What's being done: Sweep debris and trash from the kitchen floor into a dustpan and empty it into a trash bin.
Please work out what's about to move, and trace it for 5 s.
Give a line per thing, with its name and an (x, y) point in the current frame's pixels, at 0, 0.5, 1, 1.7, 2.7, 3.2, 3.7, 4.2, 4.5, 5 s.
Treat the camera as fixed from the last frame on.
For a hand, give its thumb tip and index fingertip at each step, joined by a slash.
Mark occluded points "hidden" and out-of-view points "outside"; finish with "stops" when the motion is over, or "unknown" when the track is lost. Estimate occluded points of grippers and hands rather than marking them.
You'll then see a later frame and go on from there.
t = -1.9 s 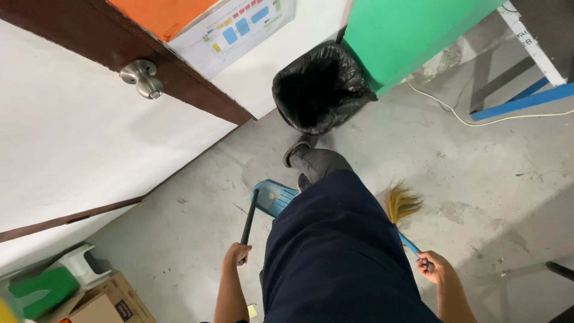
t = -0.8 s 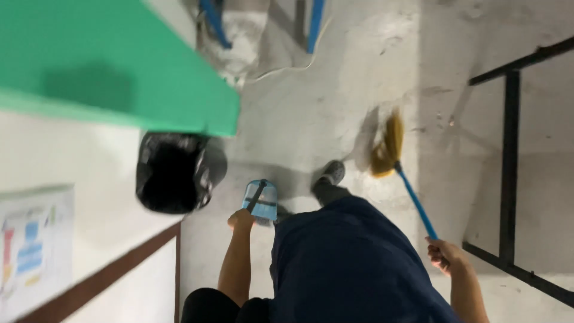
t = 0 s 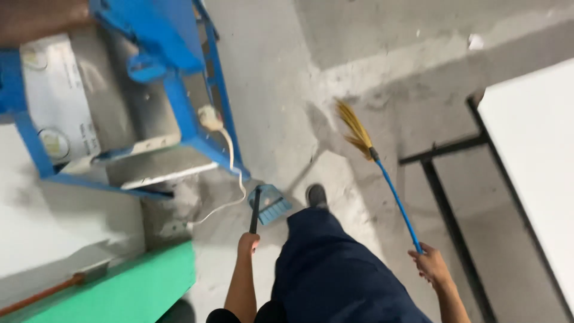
straw broom with blue handle: (376, 158) (381, 32) outside outside outside outside outside outside outside outside
blue dustpan with long black handle: (269, 204) (293, 107) (281, 66) outside outside outside outside outside outside outside
left hand: (257, 233)/(255, 236) (284, 151)/(284, 154) (295, 89)/(297, 94) outside outside outside outside outside outside outside
right hand: (410, 252)/(413, 251) (422, 110)/(423, 110) outside outside outside outside outside outside outside outside

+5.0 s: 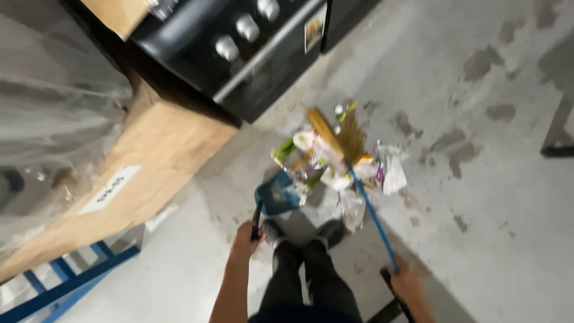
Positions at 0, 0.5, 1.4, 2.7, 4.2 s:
straw broom with blue handle: (352, 174) (364, 157) (326, 183) (301, 246) outside
blue dustpan with long black handle: (277, 194) (277, 196) (262, 206) (254, 243) outside
bunch of green and white food wrappers: (309, 157) (304, 161) (276, 186) (261, 229) outside
left hand: (253, 221)/(254, 224) (248, 226)/(249, 229) (250, 223)/(251, 228) (257, 282)/(257, 285) outside
right hand: (392, 269)/(397, 254) (405, 269)/(409, 250) (372, 306)/(377, 287) outside/(378, 311) outside

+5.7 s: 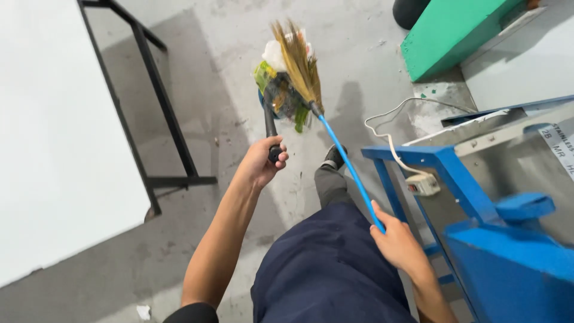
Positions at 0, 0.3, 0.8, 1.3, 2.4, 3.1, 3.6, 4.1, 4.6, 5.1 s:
straw broom with blue handle: (317, 113) outside outside outside outside outside outside outside outside outside
blue dustpan with long black handle: (273, 99) outside outside outside outside outside outside outside outside outside
bunch of green and white food wrappers: (283, 79) outside outside outside outside outside outside outside stops
left hand: (279, 137)/(279, 142) outside/(321, 5) outside outside outside outside outside outside outside outside
right hand: (371, 228)/(374, 201) (403, 113)/(409, 93) outside outside outside outside outside outside (277, 0)/(297, 8) outside

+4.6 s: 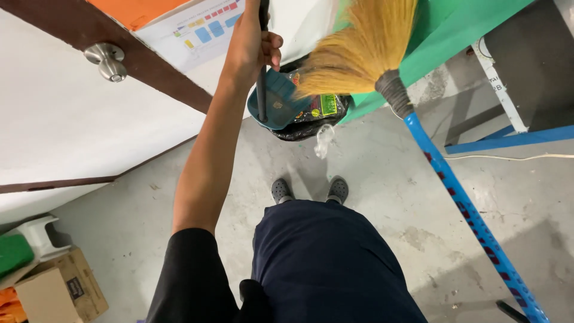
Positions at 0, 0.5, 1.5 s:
straw broom with blue handle: (401, 103) (324, 122) (296, 115)
blue dustpan with long black handle: (276, 100) (243, 105) (187, 203)
left hand: outside/(271, 14) (142, 97)/(199, 112) (65, 288)/(129, 257)
right hand: (524, 310)/(525, 286) (402, 226)/(400, 207) (386, 106)/(381, 104)

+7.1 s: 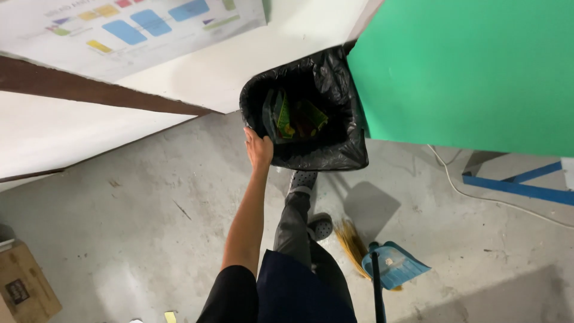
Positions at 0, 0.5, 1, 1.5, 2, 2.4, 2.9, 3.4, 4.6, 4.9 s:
straw broom with blue handle: hidden hidden hidden (331, 298) (342, 260) (317, 243) (264, 233) (257, 224) (274, 301) (316, 299)
blue dustpan with long black handle: hidden hidden (374, 258) (254, 240) (179, 214) (206, 197) (213, 163) (176, 163) (236, 209) (225, 204)
trash bin with black liner: (305, 111) (307, 131) stops
crumpled clear plastic scrap: hidden (283, 171) (283, 171) (283, 171) (283, 171) (283, 171) (249, 163) (278, 200) stops
left hand: (264, 140)/(245, 131) (263, 173)/(242, 168) outside (220, 297)/(211, 308) (175, 236)/(175, 237) (173, 211)/(178, 213) (183, 183)/(187, 187) (160, 178)/(163, 180) (170, 212)/(176, 220) (187, 208)/(187, 212)

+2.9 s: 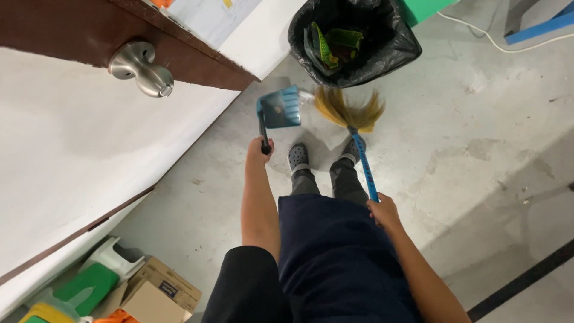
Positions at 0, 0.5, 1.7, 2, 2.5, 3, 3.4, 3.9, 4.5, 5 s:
straw broom with blue handle: (354, 134) (345, 129) (384, 183) (420, 164) (368, 144) (358, 162) (402, 192) (405, 216) (408, 241) (435, 248)
blue dustpan with long black handle: (279, 109) (249, 122) (316, 135) (304, 136) (303, 106) (324, 112) (368, 140) (457, 193) (413, 55) (497, 86)
crumpled clear plastic scrap: (307, 97) (350, 109) (350, 109) (350, 109) (338, 104) (344, 120) (348, 133) (396, 151) (348, 33) hidden
left hand: (262, 135)/(266, 138) (242, 140)/(244, 141) (266, 158)/(273, 162) (276, 152)/(277, 155) (290, 123)/(290, 125) (284, 139)/(286, 143) (282, 186)/(283, 194) (277, 272)/(280, 286) (325, 192)/(323, 170) (369, 247)/(362, 236)
right hand: (369, 202)/(370, 204) (345, 196)/(346, 198) outside/(417, 313) (399, 265)/(409, 252) (360, 216)/(361, 214) (368, 278)/(370, 260) outside unknown

